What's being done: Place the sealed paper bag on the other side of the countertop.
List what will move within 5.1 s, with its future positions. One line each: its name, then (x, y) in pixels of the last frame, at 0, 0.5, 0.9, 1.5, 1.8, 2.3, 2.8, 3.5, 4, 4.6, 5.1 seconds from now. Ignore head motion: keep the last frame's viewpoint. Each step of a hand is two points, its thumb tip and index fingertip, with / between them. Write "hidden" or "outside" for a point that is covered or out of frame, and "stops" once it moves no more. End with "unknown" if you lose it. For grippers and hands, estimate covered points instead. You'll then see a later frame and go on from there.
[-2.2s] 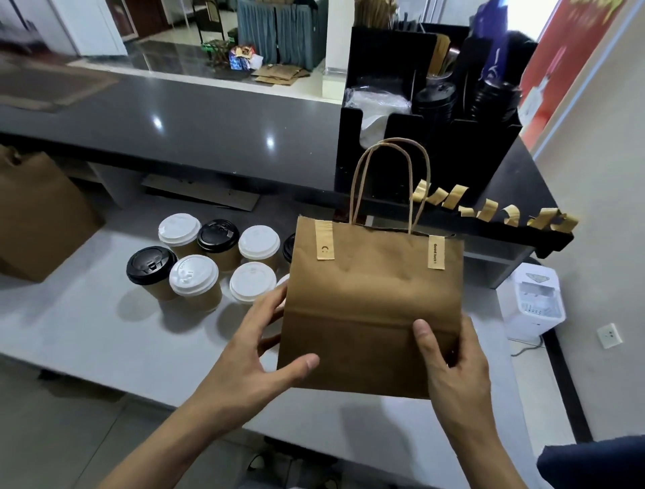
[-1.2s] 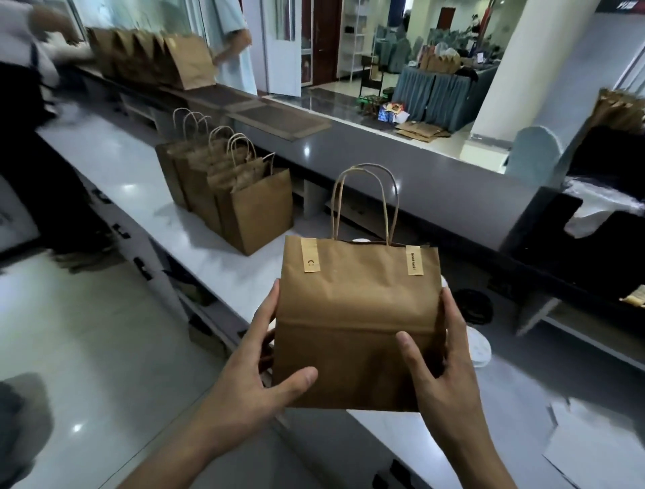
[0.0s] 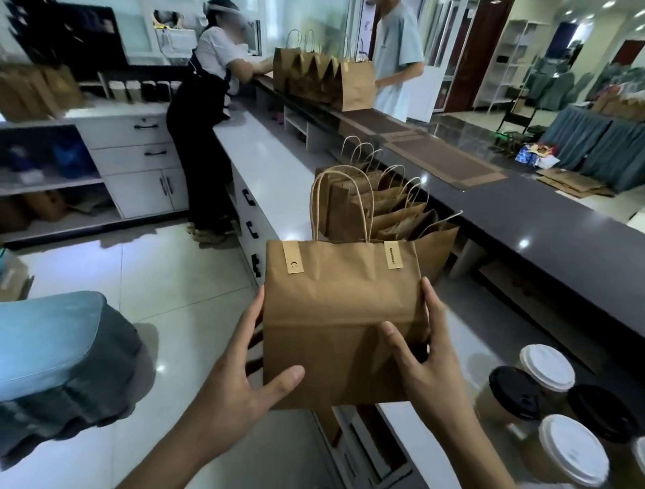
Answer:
brown paper bag sealed with stickers: (345, 323) (313, 251) (284, 228) (249, 180) (238, 168) (241, 149) (275, 123) (301, 92) (324, 85) (348, 90) (357, 89)
left hand: (304, 362)/(260, 282) (290, 283)/(252, 237) (266, 251)/(233, 219) (233, 200)/(213, 174) (223, 187)/(208, 161) (227, 166)/(212, 141) (261, 140)/(250, 113) (291, 112)/(280, 83) (318, 101)/(312, 73) (343, 107)/(341, 81) (353, 112)/(351, 87)
right hand: (383, 322)/(424, 269) (342, 254)/(364, 221) (310, 231)/(329, 205) (276, 186)/(295, 170) (266, 173)/(285, 160) (267, 154)/(282, 144) (296, 120)/(310, 113) (330, 91)/(333, 86) (357, 90)/(360, 88) (378, 97)/(383, 94) (373, 103)/(383, 99)

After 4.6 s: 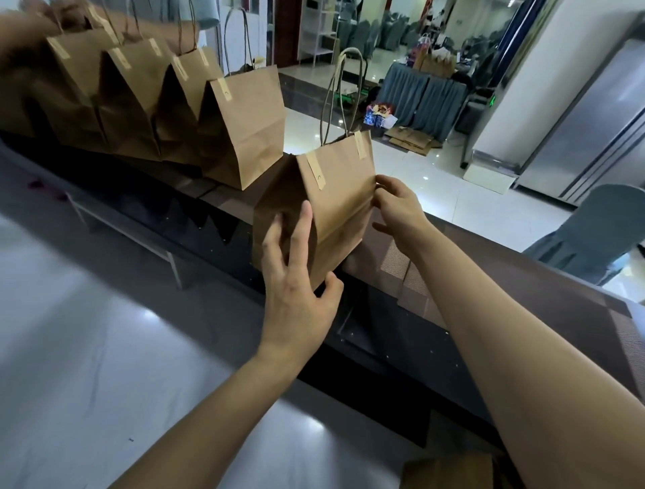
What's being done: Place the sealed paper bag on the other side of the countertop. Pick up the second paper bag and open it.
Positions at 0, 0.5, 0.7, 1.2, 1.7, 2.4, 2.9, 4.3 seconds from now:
brown paper bag sealed with stickers: (317, 207) (327, 187) (326, 179) (329, 167) (330, 168) (334, 178) stops
open brown paper bag with cup tray: (448, 474) (448, 474) (448, 474) (448, 474) (448, 474) (448, 474) (448, 474) outside
left hand: (330, 275)/(306, 203) (341, 257)/(317, 194) (343, 246)/(318, 184) (343, 230)/(331, 175) (344, 236)/(334, 192) (415, 293)/(420, 260) (532, 451)/(547, 401) (515, 487)/outside
right hand: (376, 195)/(374, 178) (359, 202)/(368, 182) (352, 207)/(358, 191) (351, 206)/(354, 189) (350, 208)/(360, 191) (456, 262)/(470, 236) outside outside

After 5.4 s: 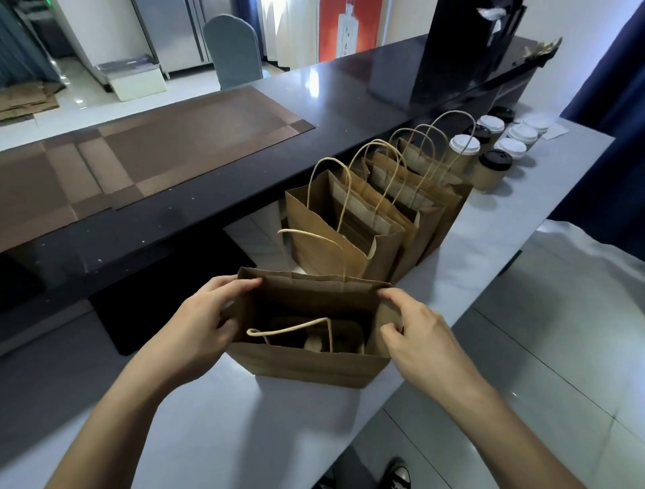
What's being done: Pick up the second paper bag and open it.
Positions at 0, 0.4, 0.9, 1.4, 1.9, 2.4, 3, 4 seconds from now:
open brown paper bag with cup tray: (310, 331) (358, 333) (433, 330) (500, 324) (539, 297) (544, 259) (540, 229) (511, 205)
left hand: (236, 316)/(264, 277) (306, 324)/(335, 280) (436, 327)/(469, 276) (587, 337)/(593, 273) (631, 282)/(633, 224) (618, 212)/(619, 167) (637, 181)/(628, 142) (615, 157)/(588, 125)
right hand: (391, 318)/(380, 283) (475, 332)/(462, 293) (613, 345)/(600, 300) outside outside outside outside (644, 127)/(629, 115)

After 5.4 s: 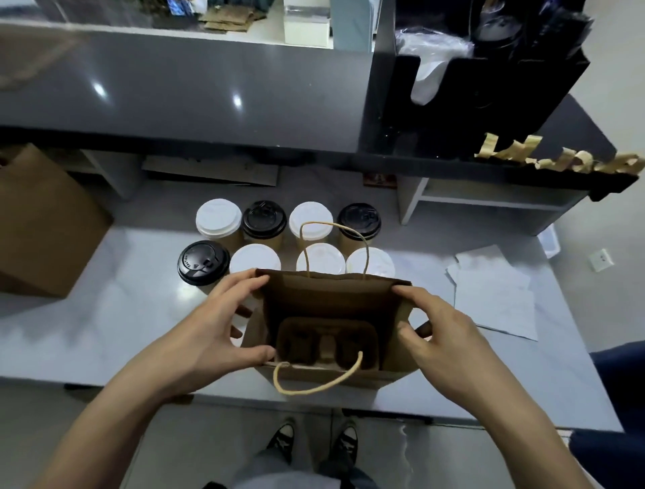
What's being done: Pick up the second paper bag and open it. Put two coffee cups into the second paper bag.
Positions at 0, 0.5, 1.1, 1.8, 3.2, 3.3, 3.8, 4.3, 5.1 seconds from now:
open brown paper bag with cup tray: (331, 331) (327, 331) (324, 327) (331, 324) (320, 321) (318, 321) (316, 320) (313, 320) (309, 321)
paper coffee cup with white lid: (371, 263) (371, 263) (371, 263) (371, 263) (371, 265) (368, 265) (385, 258) (404, 178) (293, 311)
left hand: (273, 354)/(273, 275) (271, 348)/(274, 272) (268, 348)/(269, 268) (276, 354)/(278, 268) (264, 355)/(261, 271) (260, 357)/(258, 272) (264, 358)/(259, 271) (266, 356)/(261, 267) (267, 367)/(260, 268)
right hand: (399, 320)/(391, 282) (380, 316)/(384, 280) (386, 312)/(387, 282) (395, 308)/(392, 280) (366, 289)/(374, 242) (361, 291)/(371, 241) (373, 282)/(389, 234) (417, 208)/(440, 120) (299, 345)/(267, 274)

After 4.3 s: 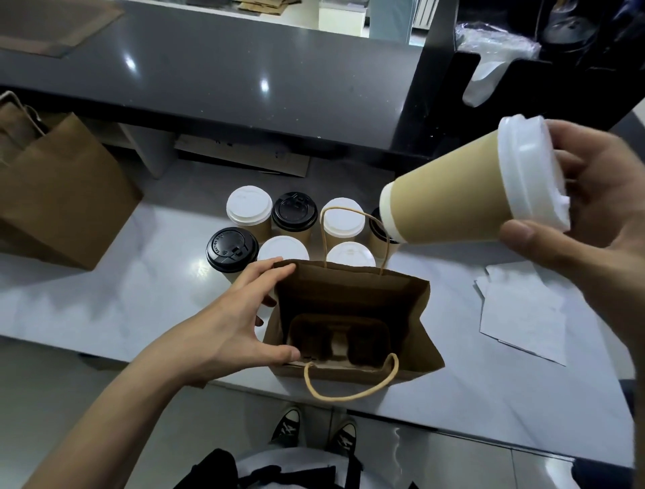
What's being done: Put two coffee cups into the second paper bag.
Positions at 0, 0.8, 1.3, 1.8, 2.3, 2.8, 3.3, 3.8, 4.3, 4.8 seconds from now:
open brown paper bag with cup tray: (348, 323) (344, 323) (340, 314) (345, 312) (344, 313) (346, 311) (352, 311) (356, 306) stops
paper coffee cup with white lid: (474, 187) (327, 312) (320, 316) (305, 329) (301, 330) (312, 323) stops
paper coffee cup with black lid: (377, 228) (377, 228) (377, 228) (377, 228) (377, 228) (377, 228) (377, 228) (377, 228) (390, 225) (405, 213)
left hand: (298, 355)/(298, 262) (299, 366)/(296, 263) (298, 361)/(293, 257) (299, 360)/(295, 255) (300, 361)/(294, 255) (301, 361)/(298, 255) (302, 358)/(300, 255) (307, 355)/(305, 250) (311, 351)/(305, 246) (309, 349)/(309, 251)
right hand: (508, 224)/(528, 127) (336, 349)/(309, 272) (322, 349)/(299, 284) (308, 346)/(281, 293) (306, 337)/(280, 291) (332, 317)/(313, 274) (402, 268)/(391, 246) (403, 231)/(406, 208) (379, 243)/(401, 198) (390, 231)/(418, 187)

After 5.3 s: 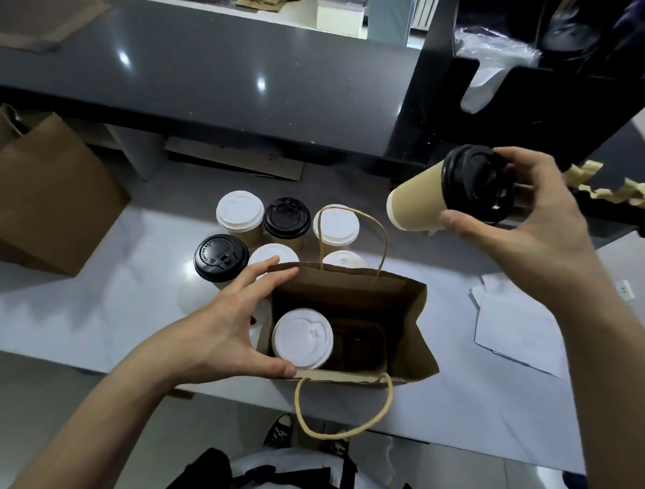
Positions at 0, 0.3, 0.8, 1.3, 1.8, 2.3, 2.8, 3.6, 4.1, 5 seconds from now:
open brown paper bag with cup tray: (348, 325) (346, 326) (344, 326) (342, 327) (343, 327) (344, 327) (344, 326) (344, 328) (361, 341) (465, 349)
paper coffee cup with black lid: (451, 189) (474, 184) (382, 301) (374, 325) (375, 332) (372, 336) (370, 341) (402, 346) stops
left hand: (294, 377)/(302, 267) (294, 377)/(302, 266) (292, 376)/(300, 266) (293, 379)/(300, 267) (293, 379)/(300, 266) (293, 378)/(300, 266) (294, 377)/(300, 265) (290, 375)/(305, 262) (301, 382)/(324, 269) (427, 391)/(422, 276)
right hand: (449, 219)/(497, 151) (511, 224)/(551, 132) (380, 358)/(371, 260) (370, 355)/(355, 290) (369, 353)/(360, 292) (364, 355)/(362, 306) (380, 341)/(368, 312) (417, 339)/(416, 309) (443, 348)/(446, 305) (541, 348)/(533, 308)

